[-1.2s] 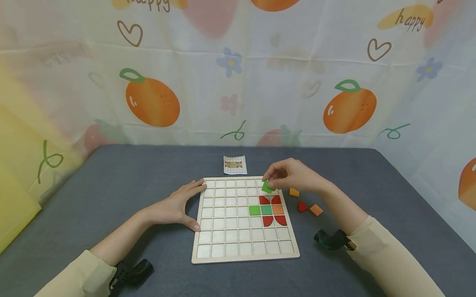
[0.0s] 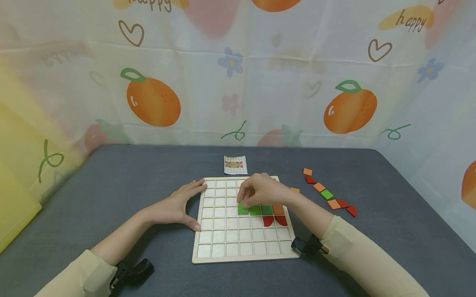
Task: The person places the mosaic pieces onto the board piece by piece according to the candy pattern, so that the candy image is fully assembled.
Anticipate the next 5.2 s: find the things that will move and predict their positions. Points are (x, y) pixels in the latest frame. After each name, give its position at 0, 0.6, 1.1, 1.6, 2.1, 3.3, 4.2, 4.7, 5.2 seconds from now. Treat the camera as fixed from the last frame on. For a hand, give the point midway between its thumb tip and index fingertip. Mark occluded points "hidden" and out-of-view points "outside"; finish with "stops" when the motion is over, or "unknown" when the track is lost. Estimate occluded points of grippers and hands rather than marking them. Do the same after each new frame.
green square tile: (327, 195) (327, 195) (327, 195) (327, 195) (327, 195) (327, 194) (327, 191) (319, 181) (290, 185)
right hand: (237, 205) (237, 208) (239, 200) (260, 184) (293, 178) (321, 192) (322, 192) (313, 181) (284, 185)

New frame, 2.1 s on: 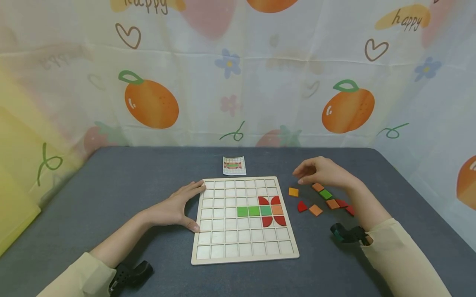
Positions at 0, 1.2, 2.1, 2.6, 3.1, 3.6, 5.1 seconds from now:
green square tile: (326, 195) (325, 194) (325, 191) (318, 181) (288, 186) (264, 190) (230, 212)
right hand: (291, 178) (320, 192) (320, 191) (312, 181) (282, 185) (258, 190) (225, 209)

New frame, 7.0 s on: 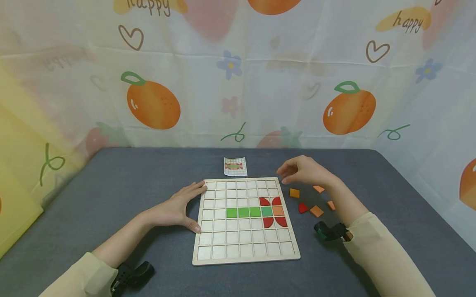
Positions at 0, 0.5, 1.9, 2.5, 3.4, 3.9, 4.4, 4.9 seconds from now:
yellow-orange square tile: (295, 193) (295, 193) (291, 188) (272, 195) (256, 222) stops
right hand: (275, 178) (287, 186) (285, 185) (266, 194) (249, 219) (251, 219) (251, 214) (273, 188)

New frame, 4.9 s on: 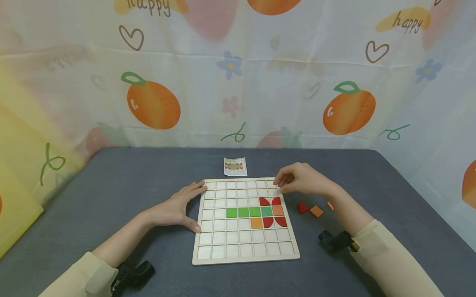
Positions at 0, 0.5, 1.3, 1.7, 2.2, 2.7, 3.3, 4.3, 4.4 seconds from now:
orange square tile: (319, 188) (319, 188) (318, 188) (319, 187) (319, 186) (303, 186) (273, 194) (245, 219) (245, 220)
right hand: (273, 188) (297, 179) (311, 187) (313, 187) (312, 183) (296, 184) (267, 192) (239, 215) (239, 217)

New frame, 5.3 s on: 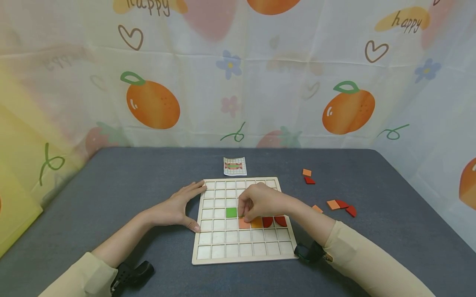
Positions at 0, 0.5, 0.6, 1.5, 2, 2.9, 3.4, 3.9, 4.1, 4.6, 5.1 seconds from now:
orange square tile: (307, 172) (307, 172) (307, 172) (307, 172) (307, 172) (307, 173) (307, 172) (303, 168) (297, 168) (279, 171) (261, 187)
right hand: (238, 218) (240, 206) (242, 202) (278, 163) (297, 163) (299, 171) (300, 171) (296, 164) (290, 164) (272, 167) (254, 183)

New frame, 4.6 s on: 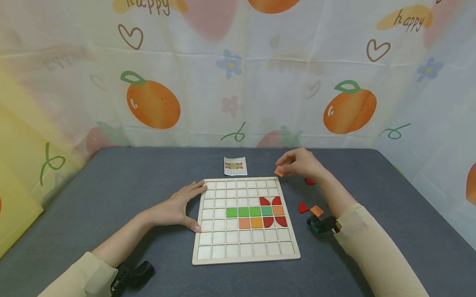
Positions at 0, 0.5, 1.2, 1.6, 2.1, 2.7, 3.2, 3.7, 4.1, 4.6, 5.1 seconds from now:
orange square tile: (280, 171) (261, 187) (254, 200) stops
right hand: (273, 167) (254, 183) (247, 197) (247, 198) (247, 197) (256, 188) (277, 182) (296, 192) (306, 204) (312, 211) (310, 203)

